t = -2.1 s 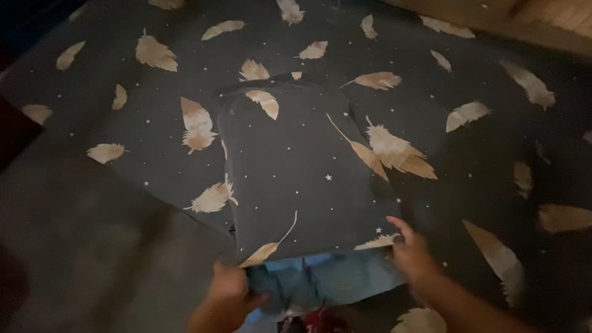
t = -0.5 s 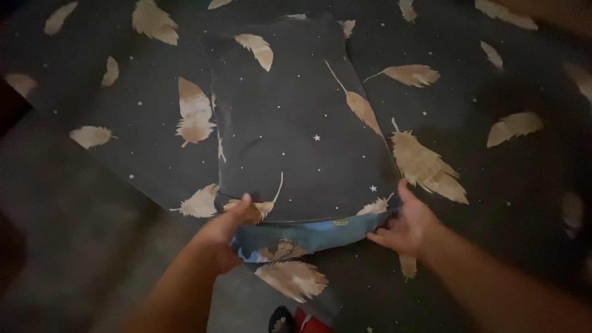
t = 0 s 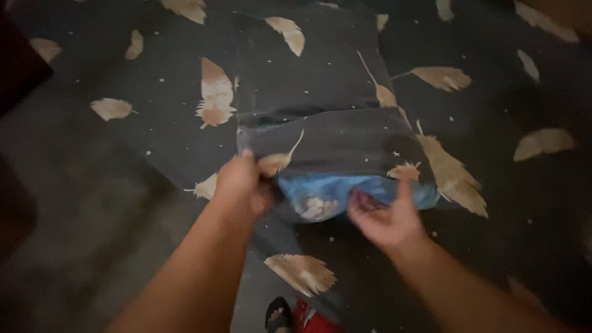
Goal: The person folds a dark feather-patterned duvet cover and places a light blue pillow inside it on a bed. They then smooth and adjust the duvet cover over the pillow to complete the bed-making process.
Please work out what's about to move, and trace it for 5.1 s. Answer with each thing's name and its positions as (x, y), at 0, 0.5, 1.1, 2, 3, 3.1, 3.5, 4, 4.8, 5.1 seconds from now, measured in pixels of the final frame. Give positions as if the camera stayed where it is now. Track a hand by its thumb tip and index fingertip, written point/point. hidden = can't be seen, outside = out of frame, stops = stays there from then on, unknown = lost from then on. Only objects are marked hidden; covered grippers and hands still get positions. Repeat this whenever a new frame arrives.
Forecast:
dark feather-patterned pillowcase: (319, 111) (328, 119) (309, 112) (324, 130) (316, 155) (317, 150) stops
light blue pillow: (342, 192) (343, 147) (313, 97) (340, 171) (299, 235) (282, 234) (272, 184) (300, 187) (343, 190) (350, 197)
left hand: (250, 147)/(261, 147) (259, 188)/(267, 197) (245, 195)/(240, 177) (315, 237)/(309, 230) (268, 271)/(256, 239) (269, 263)/(251, 234) (246, 186)/(240, 180) (237, 184)/(234, 173) (249, 213)/(239, 202) (248, 211)/(231, 185)
right hand: (413, 168)/(366, 190) (389, 116)/(374, 123) (381, 49)/(357, 44) (377, 139)/(359, 150) (430, 251)/(428, 235) (441, 237)/(431, 214) (407, 225)/(383, 208) (371, 236)/(352, 213) (405, 196)/(409, 189) (419, 226)/(410, 196)

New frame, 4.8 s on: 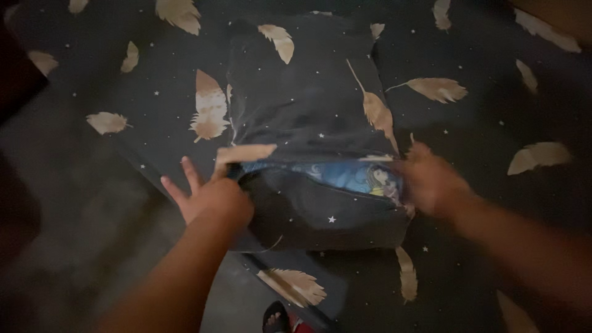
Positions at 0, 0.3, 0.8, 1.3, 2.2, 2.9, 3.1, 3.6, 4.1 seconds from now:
light blue pillow: (338, 176) (345, 182) (346, 171) (323, 178) (370, 189) (333, 164) hidden hidden hidden
left hand: (241, 200)/(231, 189) (240, 199)/(222, 171) (238, 201)/(241, 179) (271, 198)/(261, 178) (241, 179)/(232, 174) (242, 174)/(244, 161) (225, 181)/(226, 173) (213, 201)/(207, 199) (226, 200)/(245, 210)
right hand: (401, 181)/(405, 174) (415, 212)/(407, 181) (422, 189)/(422, 181) (400, 186)/(381, 185) (390, 210)/(390, 203) (410, 184)/(411, 177) (397, 196)/(401, 204) (428, 208)/(424, 199) (403, 190)/(415, 203)

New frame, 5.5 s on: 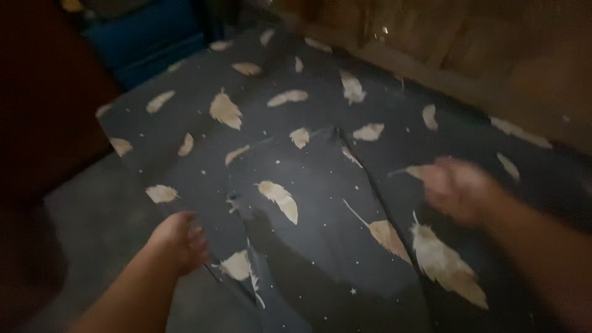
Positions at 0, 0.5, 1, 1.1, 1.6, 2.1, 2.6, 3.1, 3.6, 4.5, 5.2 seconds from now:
dark feather-patterned pillowcase: (324, 245) (301, 238) (319, 247) (332, 251) (355, 306) (327, 312) (315, 306) (334, 312) (337, 310) (312, 250) (304, 234)
left hand: (188, 214)/(193, 220) (230, 244)/(230, 264) (228, 270)/(233, 282) (221, 262)/(226, 272) (225, 234)/(229, 247) (239, 202)/(251, 212) (279, 210)/(277, 226) (283, 248)/(284, 255) (264, 213)/(266, 227) (205, 218)/(230, 228) (242, 222)/(223, 202)
right hand: (447, 164)/(433, 169) (395, 265)/(407, 283) (418, 246)/(445, 226) (425, 245)/(442, 238) (396, 242)/(416, 234) (397, 221)/(403, 236) (416, 252)/(408, 265) (404, 250)/(404, 266) (407, 244)/(408, 264) (389, 248)/(410, 227) (387, 237)/(418, 219)

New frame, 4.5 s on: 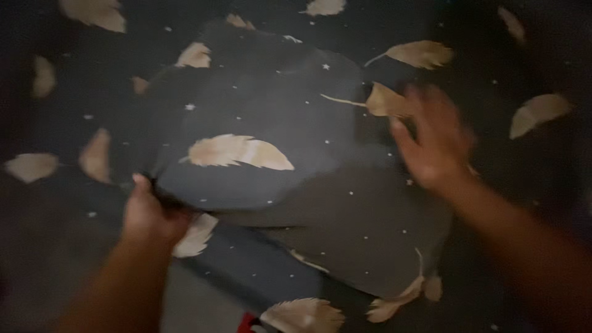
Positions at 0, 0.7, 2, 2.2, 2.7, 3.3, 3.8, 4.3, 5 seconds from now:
dark feather-patterned pillowcase: (301, 162) (283, 146) (301, 132) (312, 92) (273, 134) (305, 88) (350, 134) (346, 134) (357, 137)
left hand: (136, 166)/(183, 166) (194, 155)/(154, 136) (255, 194)/(203, 149) (163, 77)/(187, 87) (127, 181)/(152, 185) (58, 98)/(101, 92) (221, 200)/(223, 202) (244, 174)/(258, 189) (204, 127)/(199, 118)
right hand: (396, 129)/(418, 95) (391, 116)/(428, 80) (439, 125)/(456, 162) (459, 32)/(483, 50) (423, 124)/(482, 119) (543, 1)/(521, 32) (510, 125)/(501, 162) (431, 122)/(409, 128) (510, 72)/(496, 73)

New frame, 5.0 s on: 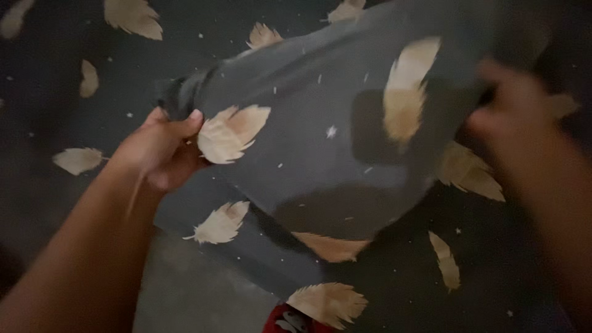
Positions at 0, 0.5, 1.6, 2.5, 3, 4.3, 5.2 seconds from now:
dark feather-patterned pillowcase: (347, 125) (357, 143) (373, 141) (353, 147) (335, 161) hidden (539, 277)
left hand: (199, 113)/(195, 107) (249, 178)/(243, 191) (260, 137)/(261, 149) (283, 83)/(279, 98) (273, 224)/(242, 226) unknown
right hand: (492, 62)/(481, 64) (435, 192)/(435, 228) (446, 164)/(455, 176) (394, 84)/(407, 87) (405, 209)/(442, 222) unknown

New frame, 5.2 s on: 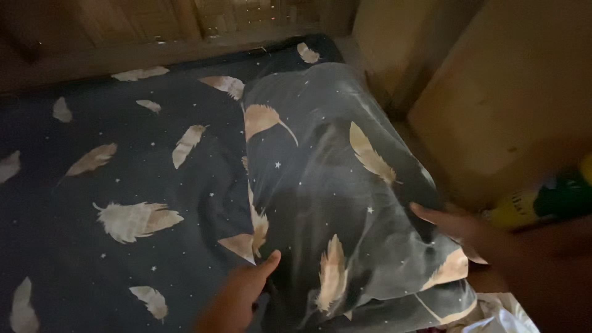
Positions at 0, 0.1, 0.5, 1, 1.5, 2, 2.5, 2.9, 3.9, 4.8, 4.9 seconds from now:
dark feather-patterned pillowcase: (342, 194) (344, 193) (350, 185) (347, 200) (352, 198) (340, 196) (340, 191) (335, 191) (338, 189) (350, 186) (354, 176)
left hand: (273, 257)/(252, 277) (284, 259)/(265, 273) (243, 238)/(244, 241) (270, 299)/(268, 310) (271, 244)/(266, 254) (254, 226)/(255, 248) (258, 227)/(263, 242) (271, 253)/(269, 275) (275, 212)/(277, 245) (294, 195)/(290, 228) (297, 187)/(291, 221)
right hand: (414, 210)/(429, 223) (406, 204)/(425, 206) (415, 173)/(415, 187) (442, 205)/(453, 204) (420, 179)/(424, 193) (416, 189)/(417, 206) (417, 182)/(425, 190) (415, 182)/(416, 198) (407, 161)/(416, 180) (380, 131)/(385, 151) (379, 127)/(384, 147)

